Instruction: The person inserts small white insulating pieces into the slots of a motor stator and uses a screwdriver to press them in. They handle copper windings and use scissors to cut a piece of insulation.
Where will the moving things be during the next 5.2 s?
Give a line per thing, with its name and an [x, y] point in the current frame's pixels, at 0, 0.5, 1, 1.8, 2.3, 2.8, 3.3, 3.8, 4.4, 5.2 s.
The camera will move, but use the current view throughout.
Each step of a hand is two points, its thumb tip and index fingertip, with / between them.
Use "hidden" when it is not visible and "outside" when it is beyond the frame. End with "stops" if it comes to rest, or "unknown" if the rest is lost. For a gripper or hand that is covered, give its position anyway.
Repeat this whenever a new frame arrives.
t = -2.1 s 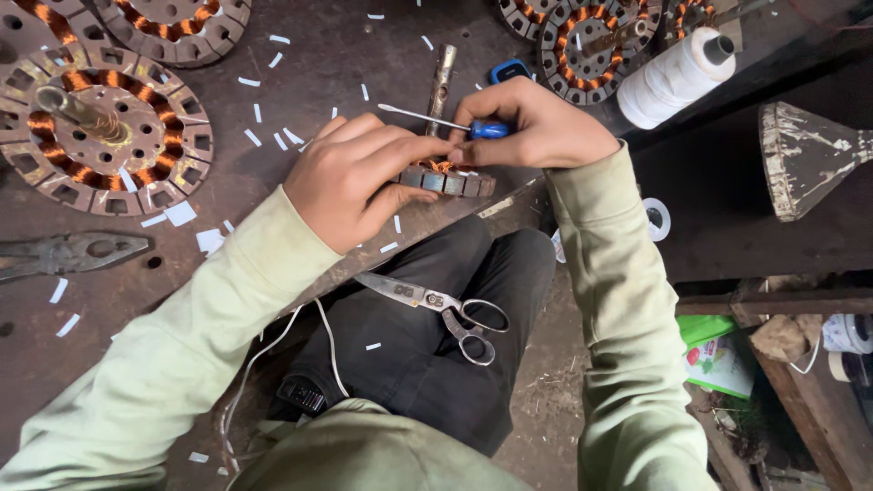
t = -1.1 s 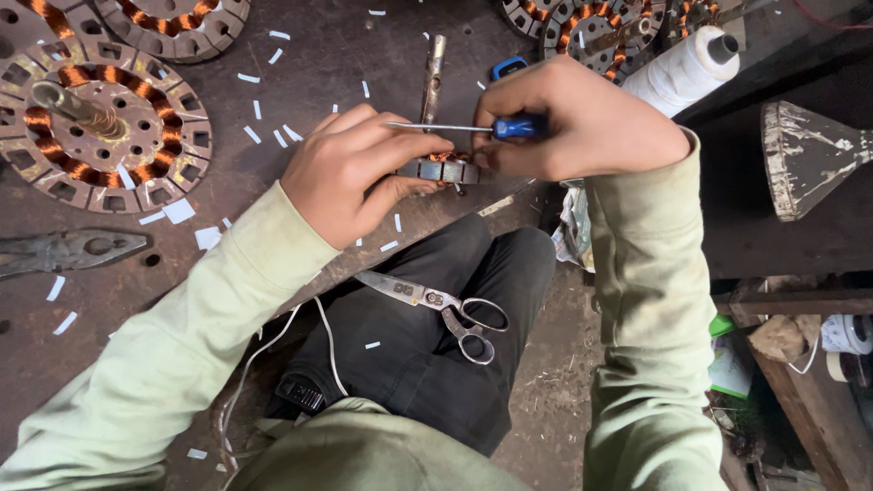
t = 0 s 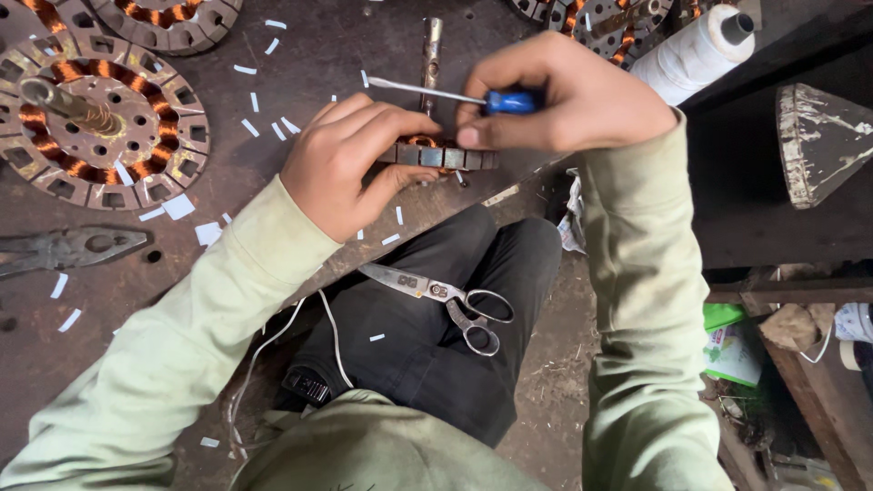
copper-wound motor stator with shaft: [430, 155] [417, 126] [403, 149] [409, 162] [411, 162] [406, 167] [399, 163] [397, 163] [393, 168] [406, 165]
blue-handled screwdriver: [483, 101] [541, 123] [536, 196] [558, 168] [531, 182] [502, 216] [501, 152] [499, 186] [566, 156] [470, 171]
left hand: [431, 179]/[424, 134] [412, 130]/[404, 96] [400, 137]/[393, 114] [413, 184]/[407, 136] [419, 184]/[409, 139] [415, 186]/[403, 139] [416, 186]/[402, 133] [411, 185]/[405, 136] [408, 186]/[391, 142] [405, 164]/[385, 122]
right hand: [472, 148]/[471, 135] [500, 112]/[511, 119] [530, 212]/[570, 193] [583, 155]/[602, 162] [528, 164]/[561, 170] [517, 199]/[553, 199] [505, 126]/[544, 133] [466, 161]/[500, 158] [596, 157]/[611, 152] [284, 320]/[271, 304]

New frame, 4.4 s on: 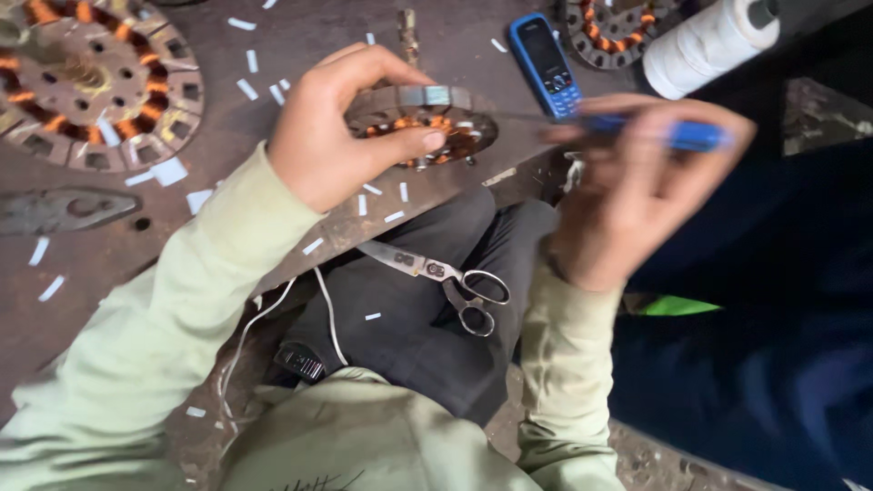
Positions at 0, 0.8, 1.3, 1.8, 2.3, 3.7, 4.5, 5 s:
blue-handled screwdriver: [600, 125] [477, 101] stops
small white insulating piece: hidden hidden hidden hidden [466, 128] [445, 117] [451, 116] [450, 144]
left hand: [433, 144]/[419, 95] [428, 123]/[407, 77] [417, 127]/[404, 81] [421, 145]/[412, 95] [429, 144]/[424, 96] [434, 137]/[432, 99] [424, 140]/[435, 88] [446, 163]/[432, 113]
right hand: [641, 124]/[654, 122] [294, 273]/[282, 255] [324, 252]/[303, 237] [361, 273]/[327, 244] [482, 154]/[481, 133] [476, 154]/[452, 122] [444, 158]/[442, 119] [448, 168]/[487, 98]

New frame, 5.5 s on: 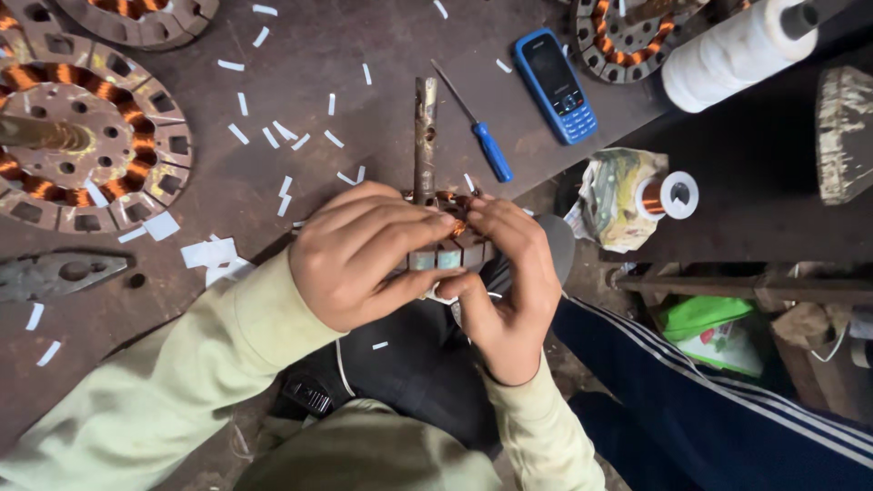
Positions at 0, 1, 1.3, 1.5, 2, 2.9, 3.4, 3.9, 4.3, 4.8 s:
copper-wound motor stator with shaft: [430, 243] [431, 234] [428, 234] [427, 234] [427, 233] [431, 224] [433, 208] [422, 194] [436, 244] [439, 283]
blue-handled screwdriver: [479, 127] [479, 127] [479, 127] [479, 127] [479, 127] [479, 127] [479, 127] [549, 150] [674, 143] [501, 127]
small white insulating piece: [447, 231] [452, 253] [450, 252] [450, 253] [450, 254] [448, 237] hidden hidden hidden [466, 286]
left hand: [440, 272]/[436, 220] [429, 290]/[439, 229] [429, 290]/[437, 228] [429, 292]/[437, 230] [432, 291]/[438, 229] [444, 254]/[436, 197] [439, 243]/[431, 178] [428, 228]/[415, 165] [449, 267]/[434, 220] [445, 319]/[446, 262]
right hand: [440, 267]/[478, 218] [444, 278]/[481, 232] [447, 275]/[479, 232] [446, 277]/[480, 232] [441, 279]/[480, 234] [416, 270]/[483, 178] [515, 188]/[533, 147] [586, 169]/[601, 178] [829, 144]/[739, 133] [569, 53]/[509, 126]

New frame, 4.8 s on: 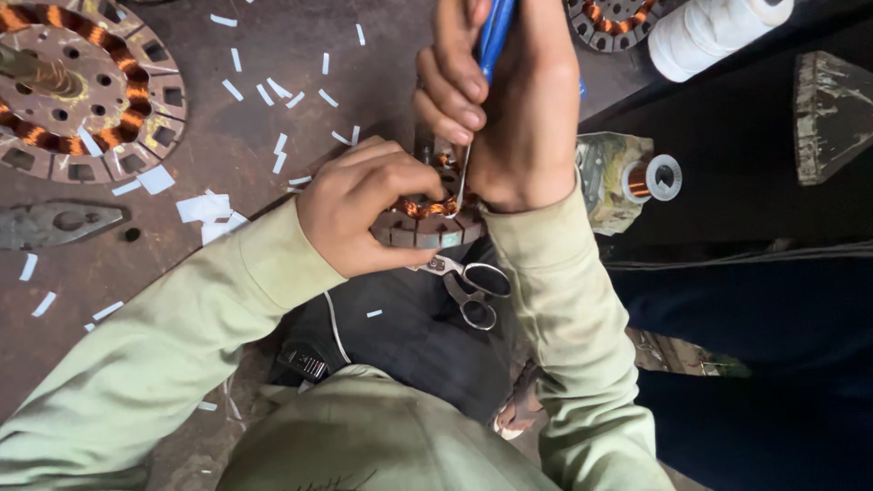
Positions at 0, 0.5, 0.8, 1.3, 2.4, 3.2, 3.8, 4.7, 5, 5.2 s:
copper-wound motor stator with shaft: [426, 211] [416, 214] [420, 213] [422, 215] [419, 214] [429, 167] [457, 142] [420, 110] [429, 113] [439, 115]
blue-handled screwdriver: [484, 75] [503, 96] [501, 96] [489, 86] [480, 83] [732, 96] [483, 208] [526, 182] [532, 194] [520, 198]
small white insulating piece: [452, 214] [445, 216] [447, 215] hidden hidden [449, 185] [487, 158] [499, 131] [499, 148] [496, 149]
left hand: [433, 253]/[431, 185] [427, 257]/[431, 187] [429, 259]/[442, 180] [429, 262]/[448, 182] [431, 258]/[439, 171] [447, 209]/[432, 130] [464, 177]/[458, 119] [408, 149]/[395, 57] [424, 150]/[406, 78] [451, 164]/[413, 81]
right hand: outside/[485, 35] outside/[499, 75] outside/[498, 77] outside/[486, 75] outside/[471, 80] [695, 58]/[649, 114] [498, 166]/[488, 171] [518, 152]/[523, 123] [535, 147]/[531, 131] [529, 154]/[528, 148]

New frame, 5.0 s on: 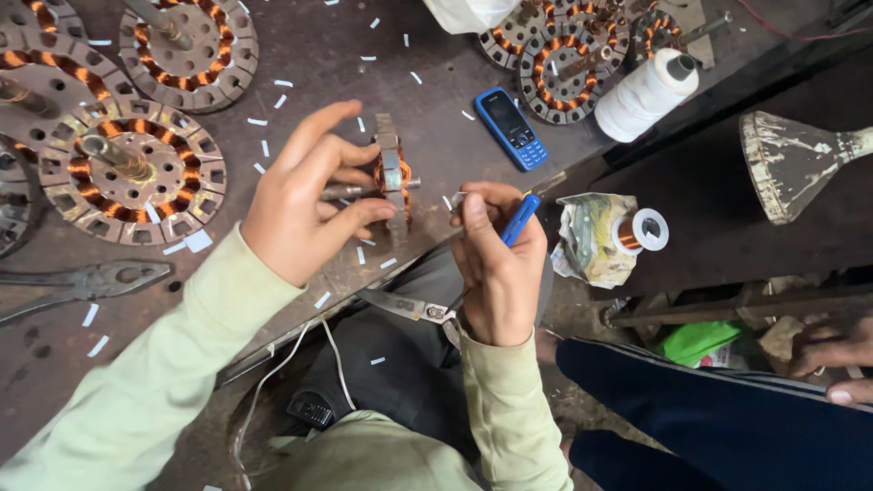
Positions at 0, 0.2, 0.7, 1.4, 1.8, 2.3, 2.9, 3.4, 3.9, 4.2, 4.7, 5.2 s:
copper-wound motor stator with shaft: [390, 181] [399, 182] [390, 176] [391, 190] [393, 190] [381, 184] [386, 195] [390, 195] [385, 192] [375, 193] [357, 191] [362, 188]
blue-handled screwdriver: [502, 247] [491, 251] [446, 259] [421, 274] [426, 270] [442, 254] [430, 273] [435, 272] [445, 270] [455, 266] [473, 224] [469, 216]
small white insulating piece: [447, 203] [445, 203] [424, 205] [399, 218] [396, 218] [393, 216] [406, 205] [407, 208] [404, 208] [399, 208] [408, 185] [407, 181]
left hand: [388, 209]/[372, 157] [412, 218]/[376, 159] [386, 202]/[376, 165] [371, 205]/[387, 178] [362, 208]/[386, 180] [364, 204]/[383, 179] [384, 207]/[369, 182] [377, 209]/[379, 195] [372, 208]/[372, 190] [371, 209]/[367, 195] [373, 217]/[348, 166] [377, 211]/[358, 162]
right hand: [473, 200]/[471, 189] [469, 205]/[470, 201] [432, 211]/[439, 201] [414, 234]/[413, 217] [403, 228]/[412, 219] [414, 215]/[418, 205] [433, 223]/[422, 207] [434, 230]/[421, 212] [432, 225]/[424, 214] [424, 217]/[426, 215] [431, 195]/[450, 193] [429, 189]/[449, 190]

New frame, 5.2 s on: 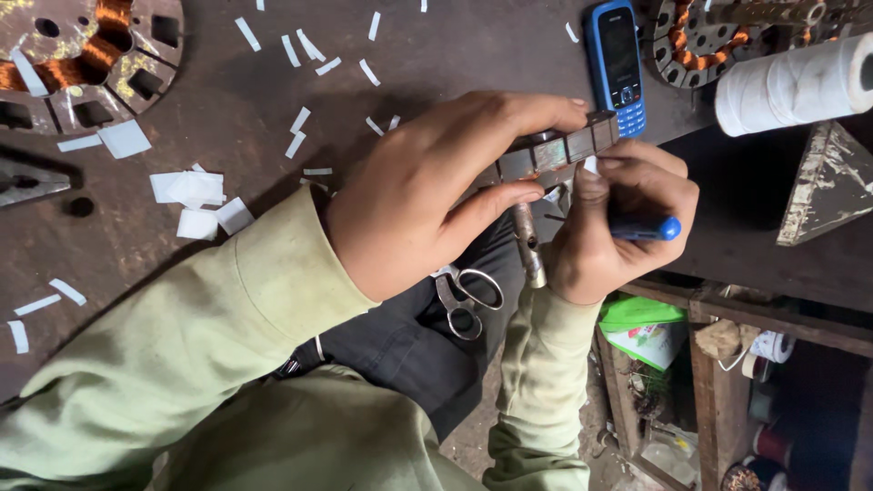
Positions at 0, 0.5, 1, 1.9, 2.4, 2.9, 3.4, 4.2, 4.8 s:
copper-wound motor stator with shaft: [532, 158] [514, 176] [526, 182] [530, 190] [527, 191] [529, 187] [533, 187] [505, 231] [540, 199]
blue-handled screwdriver: [625, 229] [629, 281] [701, 243] [813, 476] [808, 439] [838, 434] [822, 332] [629, 99] [669, 108]
small white insulating piece: [591, 164] [547, 193] [637, 157] [523, 117] [523, 117] [523, 117] [523, 117] [523, 117] [662, 195]
left hand: [533, 198]/[557, 119] [532, 204]/[528, 152] [541, 212]/[541, 154] [545, 222]/[540, 164] [534, 222]/[543, 166] [529, 218]/[540, 162] [543, 221]/[540, 166] [489, 266]/[508, 205] [528, 227]/[551, 164]
right hand: [580, 163]/[611, 178] [556, 199]/[582, 210] [604, 170]/[627, 170] outside/[752, 351] [817, 459]/[761, 321] outside/[768, 308] [774, 264]/[744, 253] [593, 106]/[631, 68] [693, 231]/[706, 214]

